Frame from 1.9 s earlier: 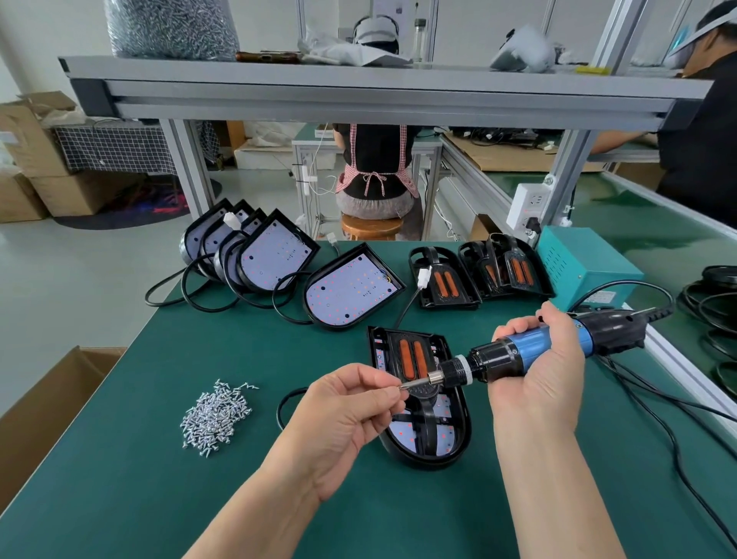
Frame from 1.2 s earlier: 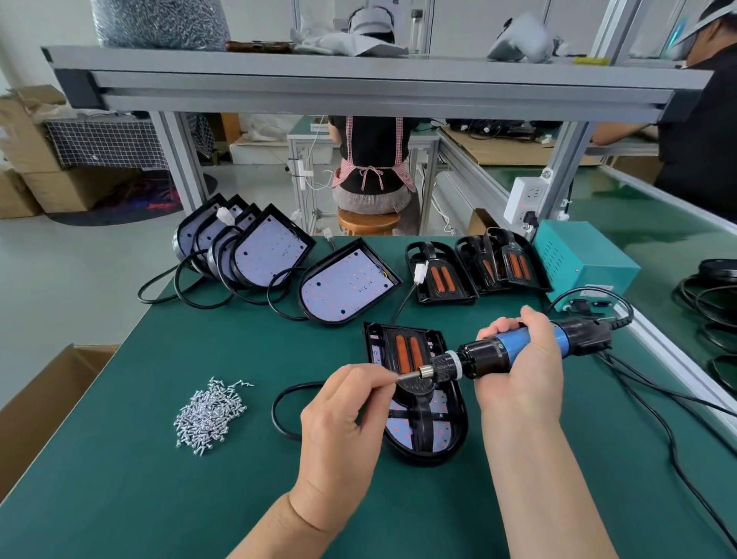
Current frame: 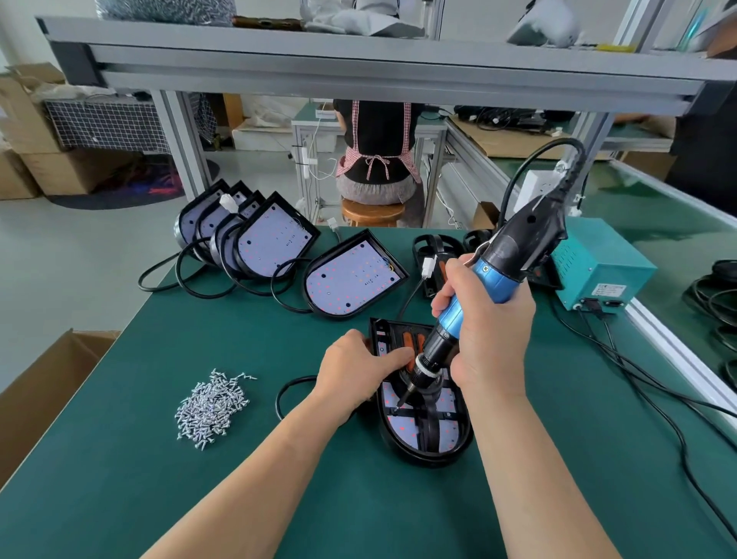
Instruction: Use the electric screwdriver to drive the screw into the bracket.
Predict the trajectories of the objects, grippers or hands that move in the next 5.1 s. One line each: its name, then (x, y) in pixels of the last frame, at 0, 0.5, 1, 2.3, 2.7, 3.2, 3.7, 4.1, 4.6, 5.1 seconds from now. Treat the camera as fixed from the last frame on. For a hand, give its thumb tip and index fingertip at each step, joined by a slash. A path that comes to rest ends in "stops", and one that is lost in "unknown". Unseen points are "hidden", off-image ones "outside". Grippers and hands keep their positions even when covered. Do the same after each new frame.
blue and black electric screwdriver: (493, 282) (454, 278) (425, 290) (535, 309) (551, 299) (568, 296) (562, 290) (534, 288) (527, 230) (463, 214)
small silver screw: hidden hidden hidden hidden (360, 371) (382, 369) (388, 361) (384, 353) (399, 319) (388, 326)
left hand: (413, 346)/(370, 355) (407, 350)/(379, 351) (399, 353)/(375, 355) (247, 362)/(252, 368) (356, 362)/(357, 361) (380, 382)/(383, 371) (386, 370)/(382, 367) (382, 360)/(382, 357) (413, 349)/(361, 326) (418, 346)/(383, 341)
right hand: (449, 263)/(461, 263) (410, 271)/(425, 274) (382, 290)/(389, 287) (507, 273)/(519, 273) (534, 249)/(544, 258) (541, 242)/(557, 251) (534, 248)/(548, 261) (512, 251)/(524, 261) (497, 208)/(511, 214) (426, 207)/(441, 207)

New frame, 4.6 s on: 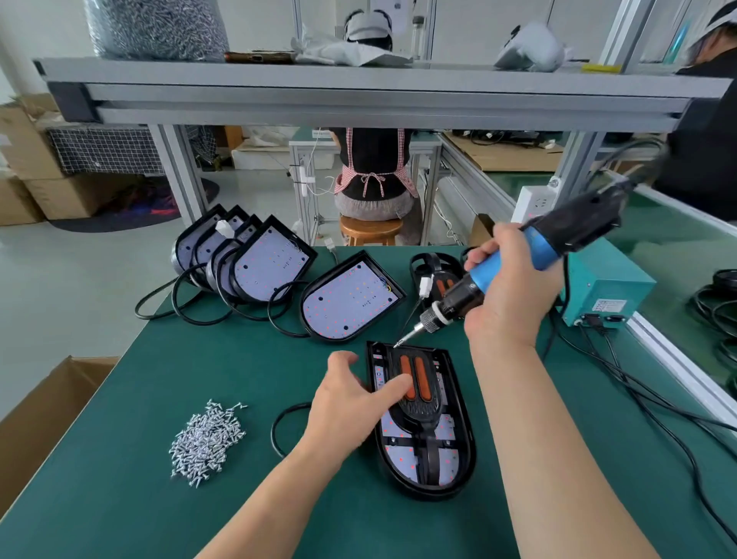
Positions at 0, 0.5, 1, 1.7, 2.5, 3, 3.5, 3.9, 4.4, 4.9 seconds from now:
blue and black electric screwdriver: (521, 254) (456, 240) (440, 240) (428, 249) (535, 263) (516, 349) (492, 351) (499, 370) (504, 376) (504, 376)
assembled black device with orange strips: (423, 417) (424, 418) (424, 417) (423, 419) (422, 417) (425, 417) (409, 411) (399, 393) (405, 398) (474, 372)
small silver screw: (396, 345) (385, 352) (383, 353) hidden hidden hidden hidden hidden hidden hidden
left hand: (411, 375)/(359, 350) (417, 370)/(382, 365) (417, 370)/(383, 359) (412, 374)/(386, 366) (416, 372)/(391, 367) (418, 376)/(379, 364) (417, 374)/(374, 359) (410, 358)/(377, 346) (401, 349)/(406, 357) (440, 279)/(482, 319)
right hand: (490, 231)/(505, 236) (420, 231)/(434, 230) (407, 233)/(419, 231) (395, 247)/(405, 248) (506, 229)/(516, 241) (518, 316)/(515, 333) (476, 347)/(492, 347) (488, 350)/(515, 319) (419, 363)/(415, 368) (500, 340)/(483, 332)

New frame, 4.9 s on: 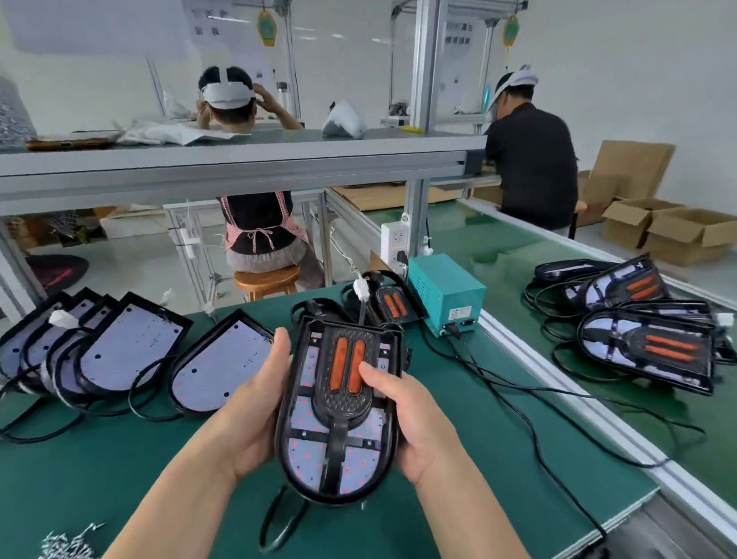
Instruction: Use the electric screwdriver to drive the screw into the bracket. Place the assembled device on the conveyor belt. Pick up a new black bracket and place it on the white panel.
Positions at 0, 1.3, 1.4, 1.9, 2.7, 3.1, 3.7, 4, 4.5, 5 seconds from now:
assembled black device with orange strips: (342, 406) (559, 294) (553, 291) (531, 298) stops
white panel in black housing with cable: (221, 365) (221, 365) (221, 365) (221, 365) (221, 365) (221, 365) (236, 360) (248, 384) (270, 418) (277, 423)
black bracket with orange strips: (321, 311) (321, 311) (321, 311) (321, 311) (321, 311) (321, 311) (321, 311) (321, 311) (323, 326) (328, 324)
left hand: (291, 327)/(343, 354) (324, 397)/(327, 406) (324, 397)/(327, 405) (326, 397)/(327, 405) (314, 394)/(317, 407) (271, 399)/(269, 389) (198, 388)/(198, 390) (262, 425)/(240, 425) (293, 511)/(276, 506) (296, 506)/(276, 509)
right hand: (356, 370)/(350, 364) (564, 290)/(581, 309) (557, 288)/(571, 313) (550, 323)/(551, 315) (381, 358)/(376, 335) (381, 380)/(358, 372) (379, 379)/(356, 374) (378, 377)/(357, 373) (316, 344)/(314, 341) (348, 331)/(342, 329)

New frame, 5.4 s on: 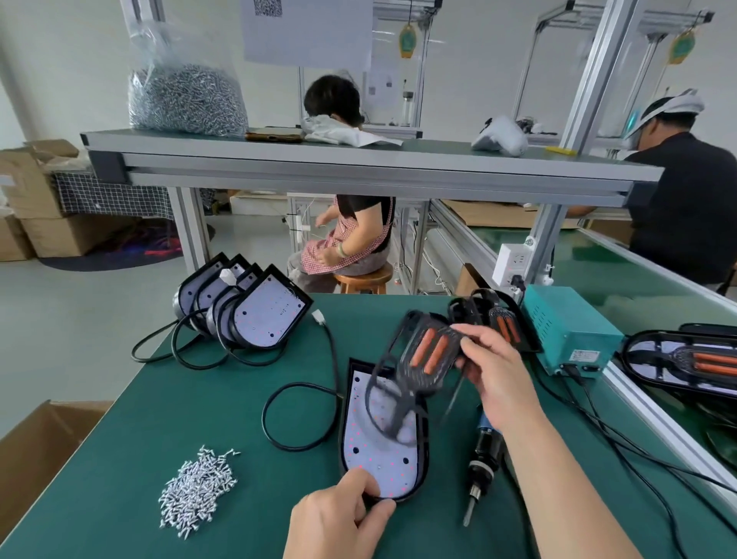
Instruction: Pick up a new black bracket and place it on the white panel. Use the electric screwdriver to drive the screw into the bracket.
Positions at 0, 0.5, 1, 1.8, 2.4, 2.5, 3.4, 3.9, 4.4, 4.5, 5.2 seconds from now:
blue and black electric screwdriver: (491, 429) (491, 429) (491, 429) (491, 429) (491, 429) (491, 429) (536, 397) (541, 360) (528, 346) (521, 347) (514, 358)
white panel in black housing with cable: (382, 432) (375, 438) (381, 444) (385, 461) stops
black bracket with orange strips: (419, 369) (383, 411) (383, 428) (378, 431) (385, 432) (388, 433) (394, 445) stops
small silver screw: hidden hidden hidden (236, 453) hidden hidden hidden hidden (407, 400) (406, 403) (401, 404)
left hand: (396, 523)/(373, 491) (340, 423)/(324, 410) (351, 455)/(344, 467) (224, 447)/(227, 442) (349, 405)/(349, 392) (378, 404)/(388, 396) (391, 413)/(406, 413) (391, 404)/(405, 411) (395, 402)/(407, 409) (393, 401)/(405, 409) (389, 409)/(403, 409)
right hand: (462, 344)/(449, 330) (419, 375)/(402, 369) (389, 388)/(397, 364) (337, 443)/(358, 391) (346, 437)/(368, 387) (353, 439)/(380, 386) (506, 389)/(512, 396) (534, 326)/(532, 333) (510, 312)/(518, 321) (506, 313)/(514, 323) (497, 329)/(504, 336)

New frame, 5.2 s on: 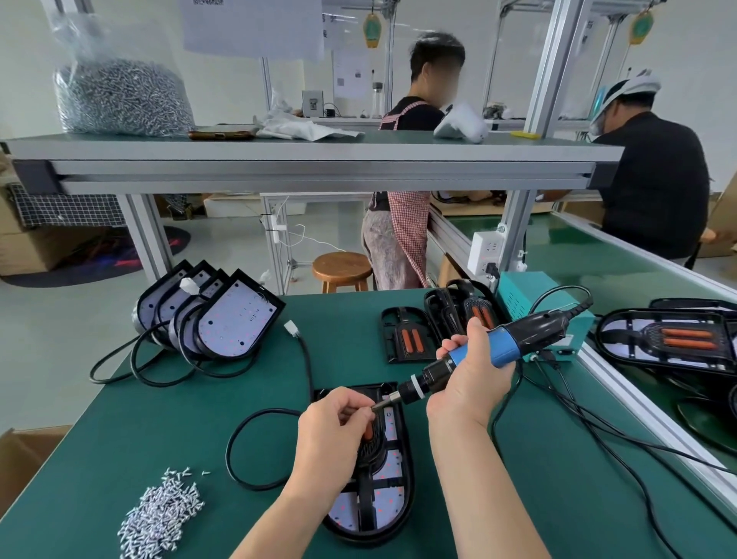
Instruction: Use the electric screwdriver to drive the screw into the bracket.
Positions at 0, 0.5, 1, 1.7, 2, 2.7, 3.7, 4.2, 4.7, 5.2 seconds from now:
blue and black electric screwdriver: (486, 350) (491, 331) (467, 306) (453, 306) (454, 307) (425, 305) (501, 392) (486, 402) (493, 404) (498, 385)
small silver screw: (374, 407) (377, 400) (395, 401) (393, 400) (394, 402) hidden hidden hidden hidden hidden
small silver screw: hidden hidden hidden hidden hidden hidden hidden (207, 471) (276, 464) (367, 455)
left hand: (363, 412)/(376, 412) (366, 427)/(349, 377) (374, 426)/(339, 367) (372, 429)/(339, 369) (373, 428)/(340, 369) (375, 430)/(341, 371) (373, 421)/(316, 364) (195, 474)/(201, 465) (201, 426)/(217, 418) (360, 474)/(367, 461)
right hand: (467, 321)/(475, 328) (473, 304)/(482, 311) (440, 285)/(454, 288) (426, 288)/(440, 290) (427, 291)/(440, 291) (400, 300)/(412, 298) (517, 353)/(488, 362) (499, 363)/(472, 369) (503, 365)/(478, 374) (500, 336)/(486, 351)

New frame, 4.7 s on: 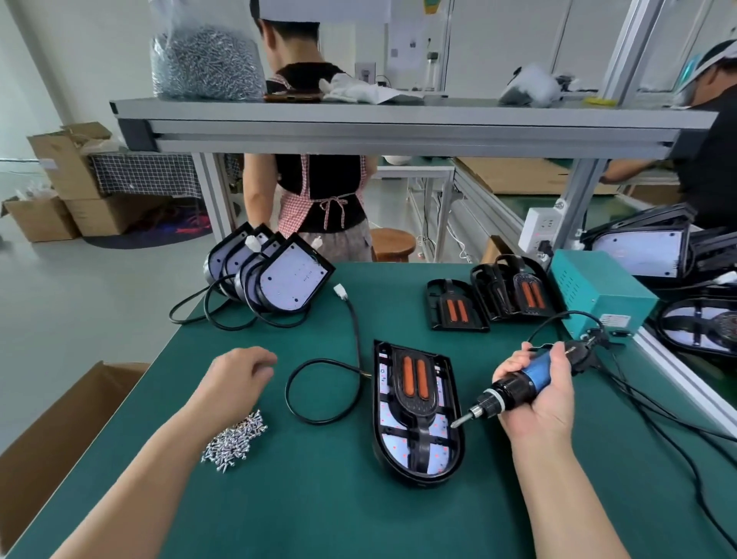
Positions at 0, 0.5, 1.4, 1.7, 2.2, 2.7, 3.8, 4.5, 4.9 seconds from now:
blue and black electric screwdriver: (539, 371) (550, 347) (565, 354) (567, 354) (564, 348) (564, 316) (505, 321) (555, 317) (540, 375)
small silver screw: (330, 400) (417, 397) (416, 404) (424, 406) (425, 410) (455, 426) hidden hidden hidden
left hand: (264, 364)/(277, 360) (409, 412)/(416, 402) (411, 407)/(417, 407) (417, 402)/(422, 409) (423, 408)/(426, 414) (403, 379)/(360, 356) (419, 399)/(390, 386) (420, 391)/(391, 384) (282, 409)/(282, 393)
right hand: (552, 336)/(524, 343) (555, 302)/(538, 316) (552, 312)/(558, 319) (557, 312)/(554, 322) (547, 308)/(551, 318) (532, 287)/(543, 298) (472, 309)/(484, 317) (525, 284)/(530, 286) (540, 339)/(525, 344)

